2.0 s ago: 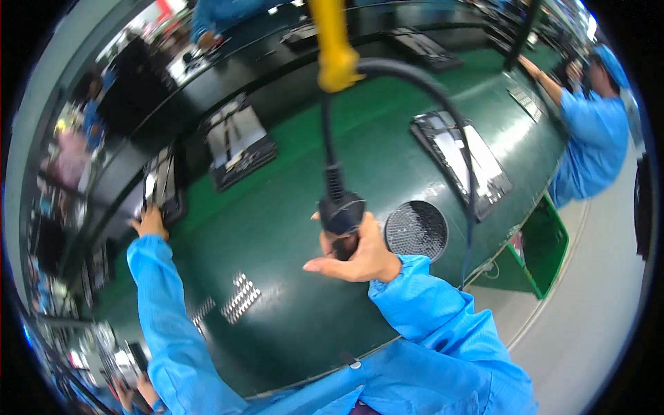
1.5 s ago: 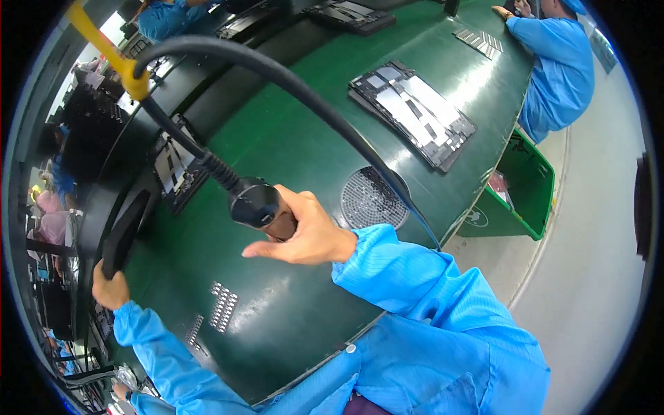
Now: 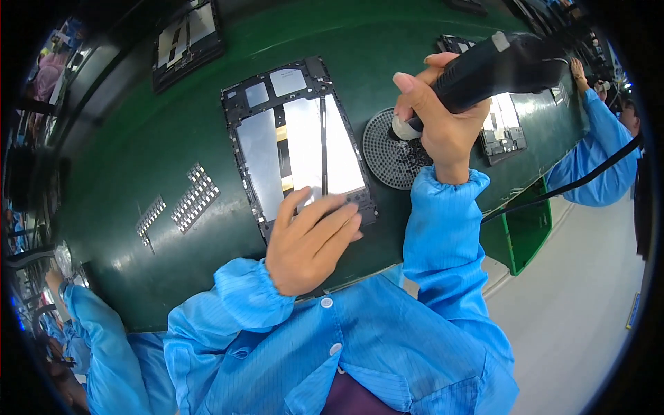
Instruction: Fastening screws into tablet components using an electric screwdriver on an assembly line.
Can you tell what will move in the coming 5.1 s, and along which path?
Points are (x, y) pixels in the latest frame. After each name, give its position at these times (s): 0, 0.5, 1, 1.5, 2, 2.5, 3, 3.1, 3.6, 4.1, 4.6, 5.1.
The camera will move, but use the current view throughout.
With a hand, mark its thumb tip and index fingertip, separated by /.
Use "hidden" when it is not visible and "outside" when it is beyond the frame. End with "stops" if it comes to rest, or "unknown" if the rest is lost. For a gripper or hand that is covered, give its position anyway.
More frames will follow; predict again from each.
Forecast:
black electric screwdriver: (482, 75) (466, 67) (479, 90) (357, 53) (215, 42) (210, 58) (220, 52) (241, 36) (478, 77) (457, 71) (468, 77) (200, 47)
left hand: (348, 235)/(347, 210) (261, 197)/(257, 187) (243, 148)/(242, 145) (247, 136)/(241, 133) (249, 137)/(241, 142) (233, 146)/(230, 144) (206, 187)/(185, 170) (211, 184)/(191, 170) (203, 187)/(197, 182) (243, 197)/(236, 197) (255, 210)/(251, 206) (232, 188)/(224, 181)
right hand: (402, 79)/(423, 62) (385, 80)/(408, 61) (400, 87)/(429, 52) (272, 83)/(301, 19) (174, 108)/(183, 74) (172, 126)/(179, 96) (173, 120)/(182, 95) (177, 107)/(186, 65) (403, 78)/(431, 57) (387, 82)/(406, 65) (382, 79)/(414, 48) (167, 112)/(174, 75)

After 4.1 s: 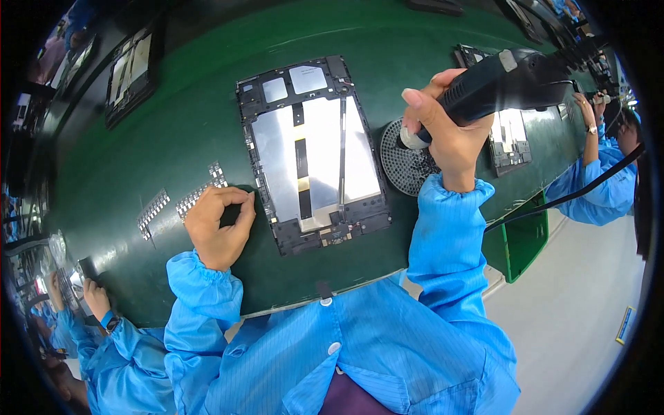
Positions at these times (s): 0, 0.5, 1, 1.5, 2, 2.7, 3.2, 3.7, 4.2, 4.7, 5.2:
black electric screwdriver: (482, 91) (500, 105) (219, 40) (218, 37) (208, 53) (216, 45) (491, 95) (412, 134) (306, 156) (330, 117) (524, 94)
open tablet assembly on black pad: (312, 154) (312, 154) (312, 154) (312, 154) (312, 154) (312, 154) (321, 134) (223, 15) (166, 46) stops
open tablet assembly on black pad: hidden hidden hidden hidden hidden hidden outside outside outside (335, 4) (322, 135)
left hand: (248, 200)/(242, 200) (260, 213)/(256, 210) (236, 190)/(229, 183) (212, 173)/(213, 166) (199, 173)/(200, 162) (206, 177)/(211, 161) (325, 230)/(322, 207) (249, 52)/(238, 33) (311, 11)/outside (269, 52)/(287, 11) (285, 235)/(292, 192)
right hand: (411, 94)/(431, 78) (413, 95)/(447, 65) (173, 109)/(183, 68) (177, 101)/(192, 61) (176, 120)/(182, 80) (174, 113)/(177, 75) (449, 98)/(410, 35) (402, 164)/(345, 121) (343, 195)/(319, 161) (362, 167)/(343, 137) (553, 109)/(484, 68)

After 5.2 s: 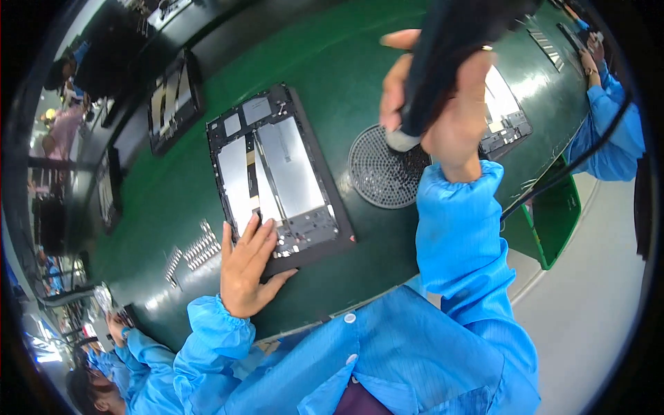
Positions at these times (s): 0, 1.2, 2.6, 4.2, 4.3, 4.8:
black electric screwdriver: (446, 57) (426, 69) (200, 98) (165, 118) (168, 114) (180, 104)
open tablet assembly on black pad: (276, 178) (283, 168) (293, 173) stops
left hand: (282, 269)/(274, 232) (299, 251)/(299, 234) (243, 163)/(240, 160) (198, 178)/(199, 173) (183, 210)/(180, 203) (225, 237)/(210, 223)
right hand: (487, 55)/(393, 53) (466, 92)/(372, 68) (219, 70)/(176, 91) (162, 165)/(160, 139) (166, 163)/(165, 141) (171, 157)/(173, 137)

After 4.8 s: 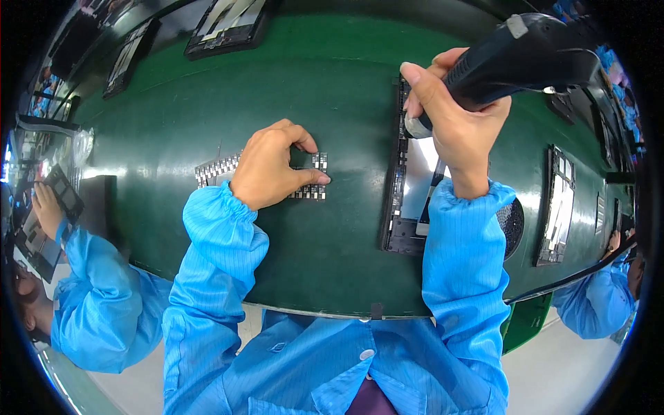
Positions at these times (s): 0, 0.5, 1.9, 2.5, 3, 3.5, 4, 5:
black electric screwdriver: (498, 67) (600, 210) (570, 202) (520, 66) (502, 60) (498, 55) (508, 89) (533, 92)
open tablet assembly on black pad: (420, 174) (420, 174) (420, 174) (420, 174) (420, 174) (420, 174) (420, 174) (440, 157)
left hand: (319, 177)/(309, 150) (315, 166)/(310, 156) (365, 181)/(371, 172) (392, 203)/(396, 195) (394, 202)/(395, 193) (397, 193)/(400, 185) (404, 199)/(420, 187) (427, 242)/(434, 213)
right hand: (409, 73)/(432, 61) (570, 170)/(598, 132) (531, 180)/(549, 174) (441, 63)/(464, 45) (431, 56)/(450, 41) (416, 66)/(436, 51) (450, 81)/(468, 56) (485, 74)/(499, 54)

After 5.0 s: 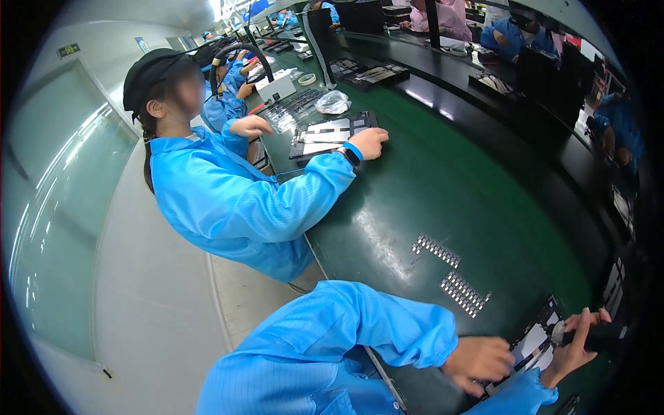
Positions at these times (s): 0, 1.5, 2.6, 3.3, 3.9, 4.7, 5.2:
black electric screwdriver: (597, 337) (521, 390) hidden (568, 397) hidden hidden hidden
open tablet assembly on black pad: (527, 348) (489, 136) stops
open tablet assembly on black pad: (614, 288) (615, 317) (536, 358) (532, 386) (502, 374) (500, 371) (513, 367)
left hand: (478, 389)/(497, 376) (577, 309)/(598, 278) (452, 370)/(488, 365) (520, 357)/(543, 319) (520, 360)/(547, 324) (512, 327)/(540, 313) (524, 319)/(550, 303)
right hand: (584, 314)/(598, 306) (515, 386)/(531, 384) (558, 394)/(571, 394) (562, 371)/(571, 374) (567, 386)/(579, 384) unknown

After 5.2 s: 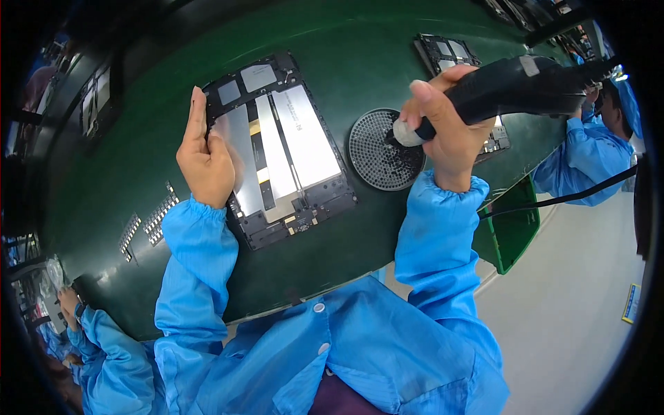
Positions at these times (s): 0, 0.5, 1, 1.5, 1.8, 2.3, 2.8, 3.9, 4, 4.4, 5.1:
black electric screwdriver: (493, 93) (463, 72) (458, 70) (470, 90) (445, 78) (198, 42) (188, 51) (206, 76) (209, 78) (221, 73) (476, 53)
left hand: (211, 133)/(201, 92) (219, 127)/(216, 107) (222, 124)/(220, 114) (215, 165)/(216, 160) (225, 139)/(223, 138) (227, 136)/(224, 140) (226, 138)/(225, 139) (192, 201)/(178, 189) (191, 199)/(179, 190) (190, 194)/(181, 186) (212, 179)/(208, 168)
right hand: (418, 87)/(442, 70) (382, 79)/(407, 58) (376, 81)/(399, 64) (400, 85)/(427, 54) (359, 81)/(395, 33) (159, 108)/(170, 59) (158, 109)/(166, 73) (162, 171)/(161, 82) (163, 163)/(159, 86) (166, 125)/(175, 95) (397, 52)/(427, 17)

